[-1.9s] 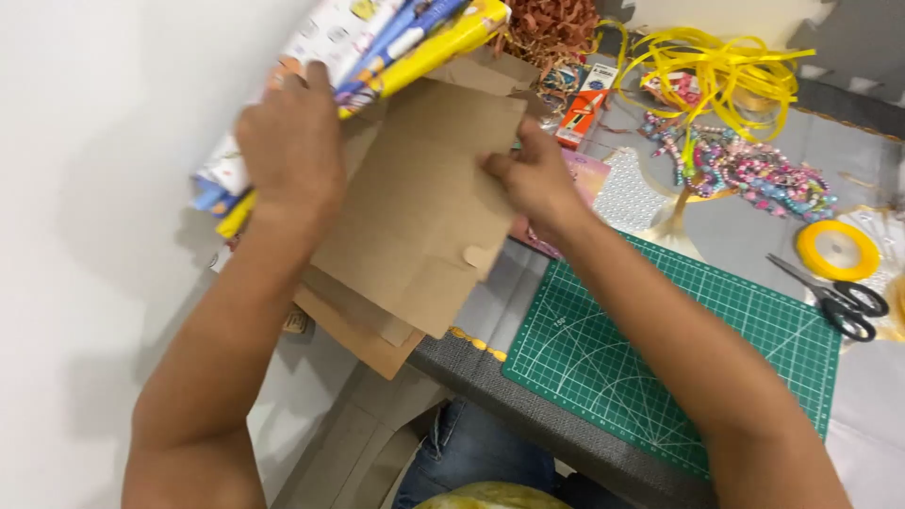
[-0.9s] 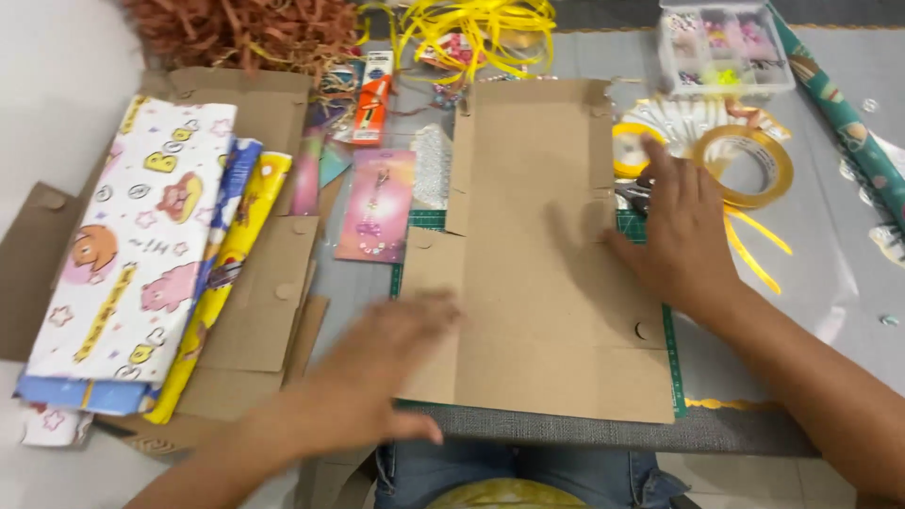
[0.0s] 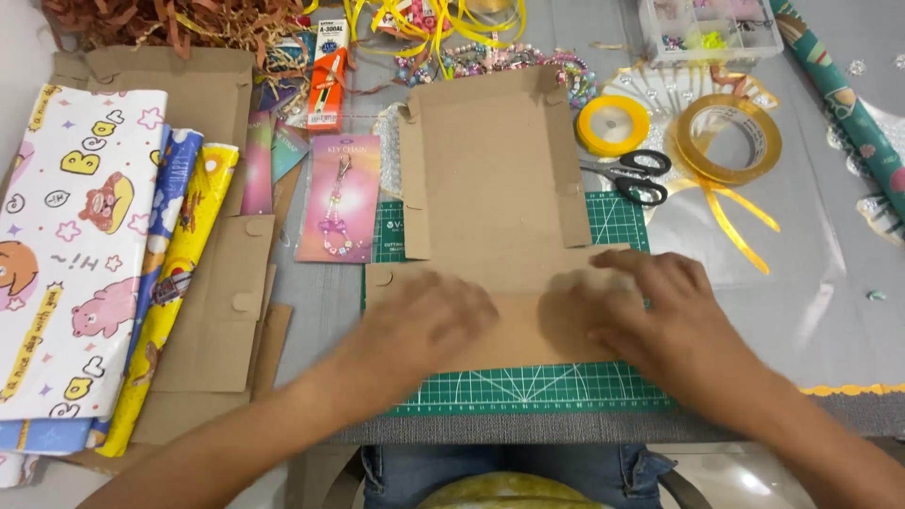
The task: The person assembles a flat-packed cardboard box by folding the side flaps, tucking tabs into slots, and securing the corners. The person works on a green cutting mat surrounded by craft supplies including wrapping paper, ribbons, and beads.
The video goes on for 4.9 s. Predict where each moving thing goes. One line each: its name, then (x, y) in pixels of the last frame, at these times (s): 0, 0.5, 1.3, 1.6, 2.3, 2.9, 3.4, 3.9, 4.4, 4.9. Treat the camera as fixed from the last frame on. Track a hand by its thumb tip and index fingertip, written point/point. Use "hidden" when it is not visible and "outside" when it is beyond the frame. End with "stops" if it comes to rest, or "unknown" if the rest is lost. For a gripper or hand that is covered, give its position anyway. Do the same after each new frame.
brown cardboard box blank: (498, 233) (497, 238) (496, 222) (498, 220) (502, 258) (498, 331) (496, 252) (492, 256) (499, 252) (507, 256)
left hand: (447, 327)/(493, 314) (437, 435)/(453, 329) (473, 358)/(485, 279) (445, 346)/(459, 303) (418, 409)/(447, 396) (429, 498)/(421, 484) (396, 302)/(408, 289) (428, 299)/(408, 217) (465, 371)/(448, 266) (421, 273)/(394, 192)
right hand: (593, 334)/(601, 310) (591, 463)/(590, 317) (525, 393)/(506, 285) (562, 384)/(563, 274) (642, 386)/(633, 360) (646, 340)/(585, 345) (602, 283)/(607, 266) (580, 284)/(583, 224) (573, 395)/(564, 271) (562, 271)/(560, 199)

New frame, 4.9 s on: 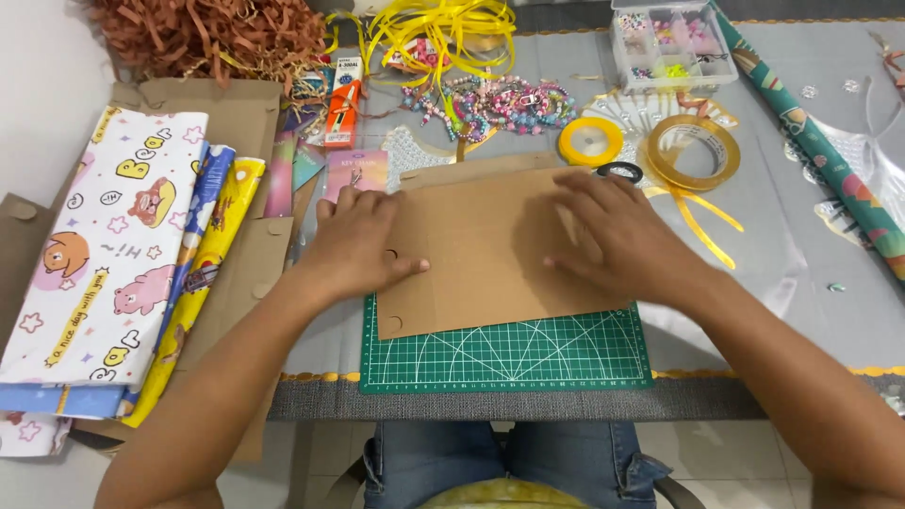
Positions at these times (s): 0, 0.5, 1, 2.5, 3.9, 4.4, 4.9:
brown cardboard box blank: (502, 250) (498, 249) (469, 309) (487, 258) (494, 209) (497, 242) (494, 258)
left hand: (425, 266)/(402, 196) (412, 253)/(398, 189) (391, 396)/(407, 369) (402, 252)/(332, 164) (433, 124)/(408, 147) (426, 157)/(429, 138) (392, 199)/(443, 201)
right hand: (550, 261)/(547, 198) (537, 270)/(510, 168) (688, 364)/(628, 314) (587, 152)/(606, 140) (539, 115)/(531, 105) (540, 152)/(535, 132) (584, 188)/(527, 188)

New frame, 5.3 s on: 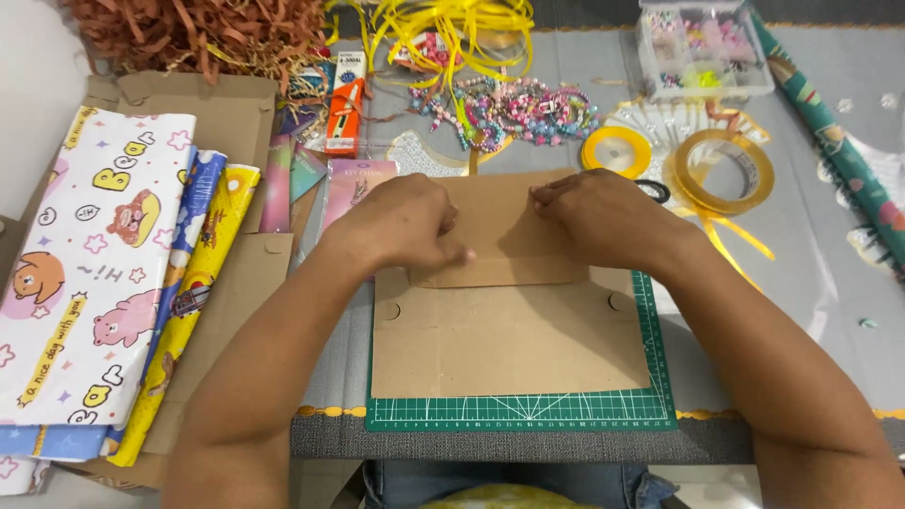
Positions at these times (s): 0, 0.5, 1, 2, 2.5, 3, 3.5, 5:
brown cardboard box blank: (509, 286) (508, 286) (508, 293) (507, 273) (513, 259) (472, 269) (461, 301) (451, 271)
left hand: (456, 259)/(449, 243) (438, 244)/(468, 186) (498, 182)/(500, 179) (446, 209)/(424, 70) (398, 104)/(384, 130) (246, 95)/(250, 101) (274, 333)/(179, 281) (542, 414)/(543, 337)
right hand: (573, 227)/(537, 213) (537, 253)/(511, 195) (527, 195)/(523, 173) (525, 201)/(526, 141) (442, 482)/(432, 406) outside/(495, 464) (618, 409)/(570, 400) (544, 431)/(556, 341)

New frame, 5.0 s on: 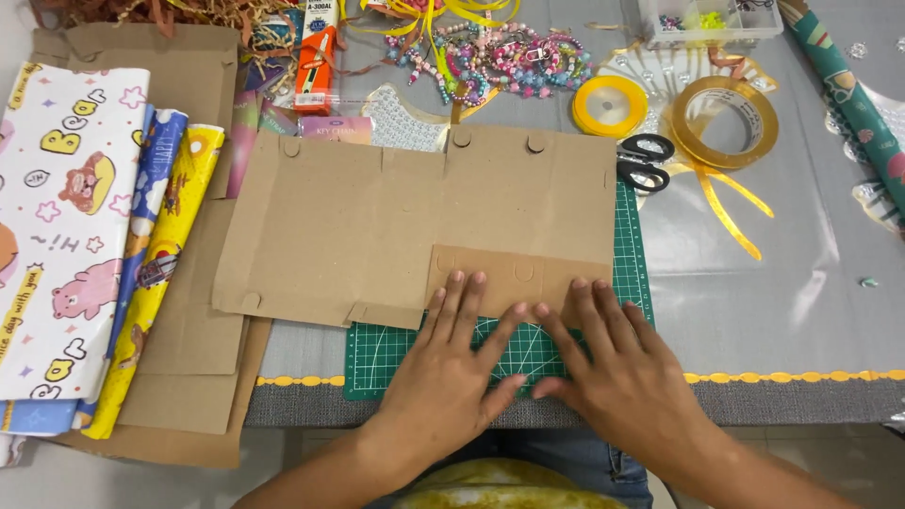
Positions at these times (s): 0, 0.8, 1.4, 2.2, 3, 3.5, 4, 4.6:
brown cardboard box blank: (431, 233) (432, 229) (442, 218) (442, 215) (465, 201) (466, 192) (471, 190) (484, 182)
left hand: (526, 377)/(527, 300) (294, 326)/(318, 277) (335, 306)/(362, 288) (368, 357)/(361, 299) (315, 273)/(313, 267) (337, 262)/(302, 191) (352, 230)/(317, 158) (472, 159)/(462, 100)
right hand: (528, 394)/(540, 304) (571, 377)/(573, 367) (453, 353)/(435, 306) (449, 340)/(410, 291) (457, 285)/(426, 258) (404, 349)/(378, 264) (405, 341)/(380, 257) (580, 106)/(579, 64)

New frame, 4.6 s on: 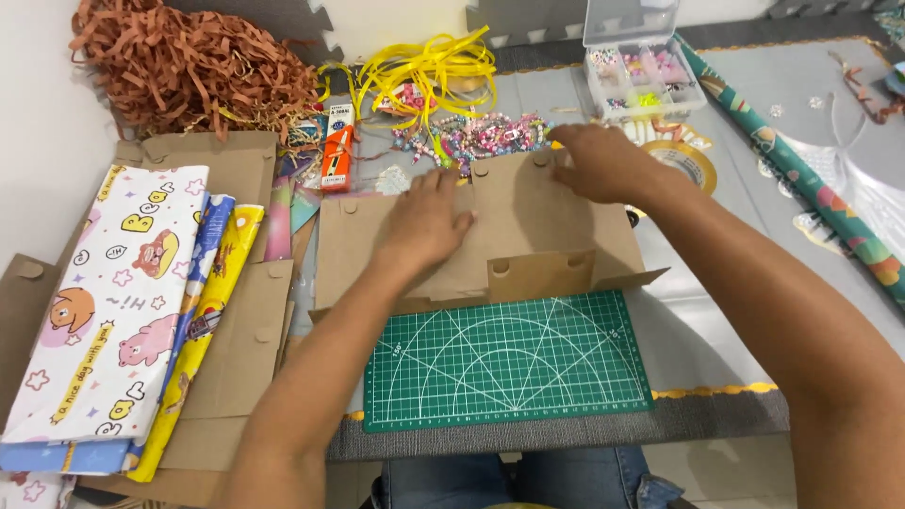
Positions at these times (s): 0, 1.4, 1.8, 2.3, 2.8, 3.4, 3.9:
brown cardboard box blank: (481, 238) (476, 244) (479, 246) (478, 251) (476, 248) (462, 289) (458, 294)
left hand: (468, 219)/(457, 173) (529, 249)/(533, 210) (529, 251)/(535, 209) (530, 249)/(541, 211) (441, 183)/(441, 184) (422, 227)/(430, 225) (509, 218)/(535, 219)
right hand: (554, 171)/(549, 139) (588, 203)/(593, 193) (608, 174)/(610, 127) (639, 209)/(595, 204) (628, 201)/(594, 200) (562, 263)/(556, 250) (588, 262)/(580, 250)

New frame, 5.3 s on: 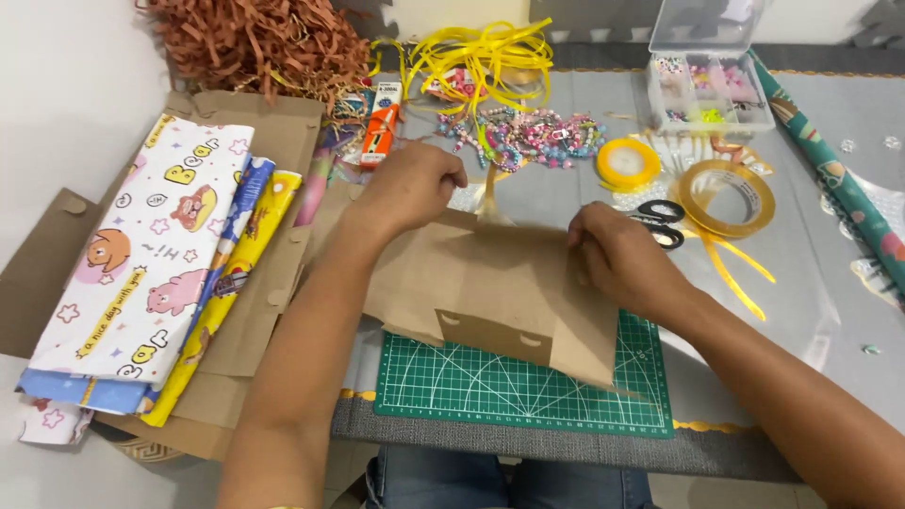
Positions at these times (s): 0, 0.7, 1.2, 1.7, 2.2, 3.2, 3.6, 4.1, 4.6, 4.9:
brown cardboard box blank: (474, 283) (468, 297) (483, 278) (521, 276) (529, 292) stops
left hand: (447, 180)/(461, 185) (421, 216)/(447, 212) (446, 196)/(468, 204) (500, 196)/(514, 206) (461, 264)/(493, 216) (389, 220)/(393, 185) (388, 223)/(402, 220) (402, 220)/(398, 220) (391, 260)/(374, 254) (411, 256)/(395, 258)
right hand: (588, 241)/(575, 244) (529, 293)/(523, 260) (574, 260)/(553, 219) (553, 245)/(541, 214) (518, 281)/(521, 249) (522, 269)/(516, 229) (526, 268)/(516, 234) (528, 273)/(521, 245) stops

